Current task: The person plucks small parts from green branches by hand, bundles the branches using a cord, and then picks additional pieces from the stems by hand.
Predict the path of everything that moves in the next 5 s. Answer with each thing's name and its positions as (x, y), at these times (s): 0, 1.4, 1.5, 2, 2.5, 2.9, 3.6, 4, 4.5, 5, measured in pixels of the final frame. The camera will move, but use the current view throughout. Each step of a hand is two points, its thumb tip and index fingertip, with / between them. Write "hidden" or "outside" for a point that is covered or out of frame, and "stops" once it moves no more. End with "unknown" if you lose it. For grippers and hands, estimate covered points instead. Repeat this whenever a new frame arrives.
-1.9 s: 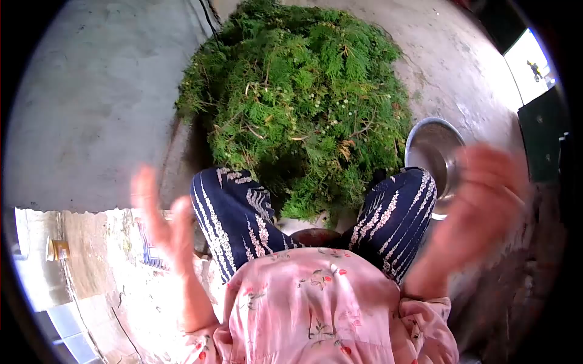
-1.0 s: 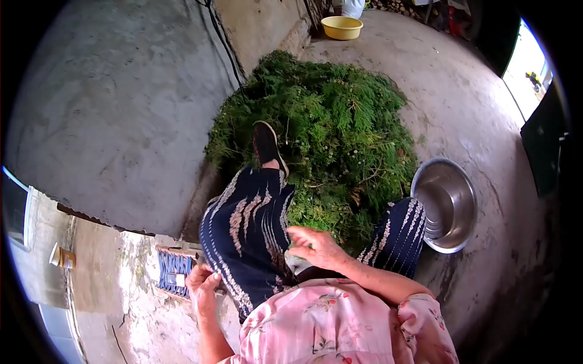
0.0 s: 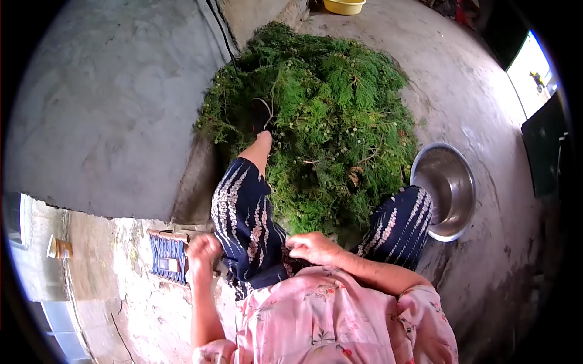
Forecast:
left hand: (214, 243)/(216, 246) (204, 192)/(212, 189) (208, 192)/(215, 191) (203, 201)/(208, 200) (227, 176)/(225, 175) (305, 199)/(304, 195) (290, 248)/(292, 249) (299, 249)/(300, 250) (317, 243)/(314, 240) (313, 250)/(312, 245)
right hand: (291, 253)/(289, 245) (330, 246)/(328, 238) (331, 244)/(328, 235) (326, 245)/(323, 238) (348, 242)/(348, 237) (338, 234)/(337, 227) (339, 234)/(337, 230) (389, 210)/(392, 206) (341, 238)/(340, 235) (344, 237)/(351, 236)

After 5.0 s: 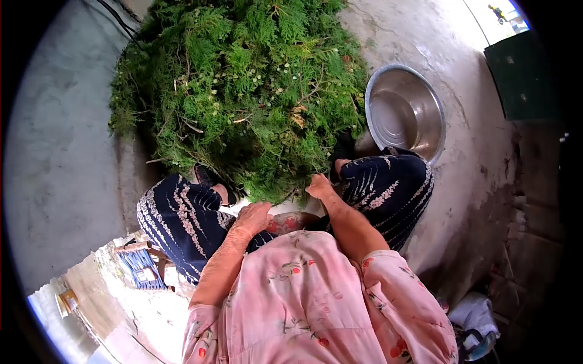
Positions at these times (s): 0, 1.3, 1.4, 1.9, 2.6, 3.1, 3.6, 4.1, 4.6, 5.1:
small green cypress sprig: hidden (270, 150) (258, 141) (227, 181) (254, 193) (267, 188) (238, 167) (209, 186) (208, 185) (248, 186)
left hand: (272, 218)/(268, 212) (267, 189)/(255, 167) (268, 179)/(237, 145) (213, 186)/(206, 149) (267, 212)/(275, 180) (257, 178)/(262, 166) (253, 182)/(254, 183) (208, 187)/(216, 188) (198, 191)/(205, 191) (254, 187)/(252, 194)
right hand: (304, 188)/(312, 184) (280, 162)/(283, 141) (257, 192)/(259, 159) (267, 212)/(256, 212) (272, 216)/(268, 210) (283, 181)/(279, 182) (259, 194)/(255, 189) (237, 216)/(233, 208) (238, 195)/(237, 190) (249, 186)/(247, 173)

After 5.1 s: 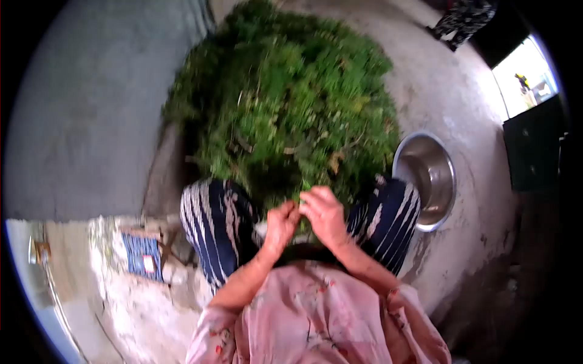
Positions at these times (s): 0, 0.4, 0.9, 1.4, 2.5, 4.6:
small green cypress sprig: (300, 207) (311, 229) (315, 225) (309, 223) (314, 217) (302, 207)
left hand: (301, 210)/(297, 215) (308, 216)/(304, 217) (316, 219)/(313, 221) (307, 216)/(309, 219) (313, 213)/(306, 223) (282, 180)/(294, 179)
right hand: (305, 206)/(306, 196) (313, 218)/(315, 211) (321, 209)/(317, 212) (314, 213)/(314, 209) (333, 203)/(330, 199) (407, 193)/(409, 190)

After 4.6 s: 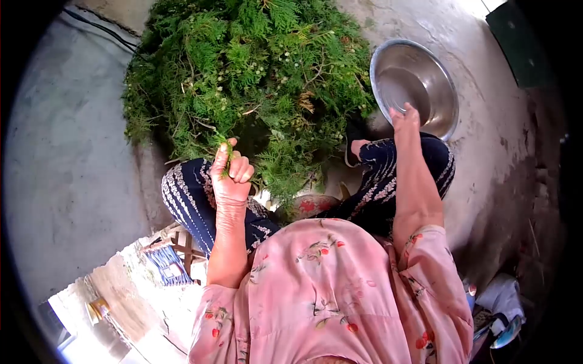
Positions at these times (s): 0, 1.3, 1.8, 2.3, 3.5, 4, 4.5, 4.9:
small green cypress sprig: (255, 166) (258, 158) (282, 184) stops
left hand: (222, 148)/(234, 141) (241, 149)/(252, 147) (281, 169)/(283, 166) (286, 173)/(287, 173) (282, 168)/(284, 169) (279, 169)/(281, 169) (282, 169)/(284, 169) (286, 170)/(286, 175)
right hand: (394, 108)/(395, 105) (272, 185)/(268, 174) (279, 162)/(274, 149) (287, 170)/(284, 162) (282, 168)/(278, 163) (279, 165)/(276, 158) (279, 162)/(281, 163) (283, 157)/(290, 163)

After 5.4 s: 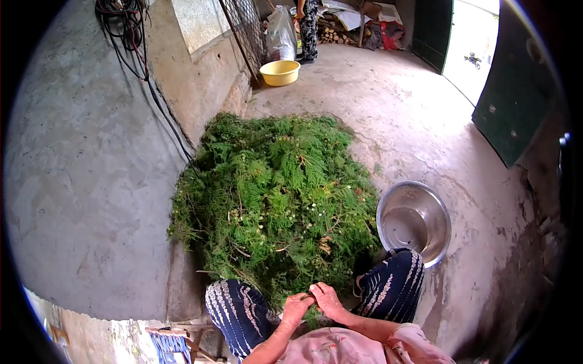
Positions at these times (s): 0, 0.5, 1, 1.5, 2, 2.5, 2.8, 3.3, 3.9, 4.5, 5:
small green cypress sprig: (311, 308) (310, 308) (311, 309) (310, 307) (314, 310) (316, 310) (313, 309) (312, 308) (298, 295) (293, 292) (284, 290)
handful of small green cypress cones: hidden hidden hidden hidden hidden hidden hidden hidden (338, 272) (404, 239) hidden
left hand: (314, 299)/(314, 302) (316, 301)/(315, 303) (317, 300)/(317, 301) (313, 300)/(315, 299) (312, 298)/(313, 296) (317, 297)/(318, 299) (313, 296)/(314, 299) (312, 296)/(314, 299) (296, 284)/(293, 285) (289, 282)/(288, 283) (276, 278)/(275, 281)
right hand: (311, 288)/(314, 293) (309, 290)/(316, 293) (312, 286)/(312, 296) (310, 287)/(311, 294) (309, 290)/(308, 290) (315, 287)/(312, 291) (311, 291)/(309, 292) (313, 287)/(309, 288) (355, 261)/(340, 264) (414, 236)/(404, 236) (311, 310)/(309, 294)

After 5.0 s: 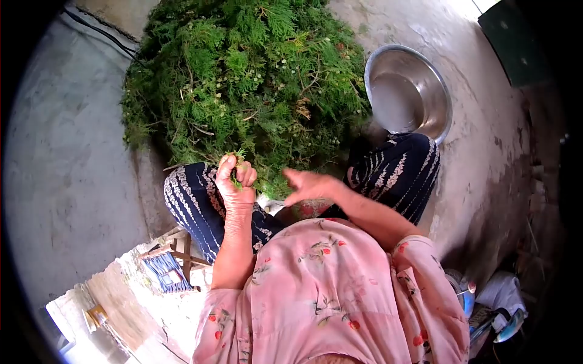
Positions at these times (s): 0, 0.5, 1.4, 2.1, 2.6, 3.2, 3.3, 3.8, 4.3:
small green cypress sprig: (244, 173) (256, 161) (290, 144) (315, 188) hidden (495, 133) stops
left hand: (231, 157)/(232, 163) (210, 154)/(221, 147) (279, 174)/(282, 165) (271, 171)/(270, 166) (273, 170)/(274, 170) (263, 163)/(264, 158) (259, 164)/(260, 160) (241, 169)/(243, 165) (229, 171)/(233, 168)
right hand: (289, 196)/(285, 173) (302, 155)/(298, 157) (292, 190)/(296, 153) (330, 177)/(327, 178) (524, 115)/(520, 115) (412, 140)/(412, 136) (411, 141)/(411, 138) (405, 142)/(405, 134) (405, 147)/(404, 137)

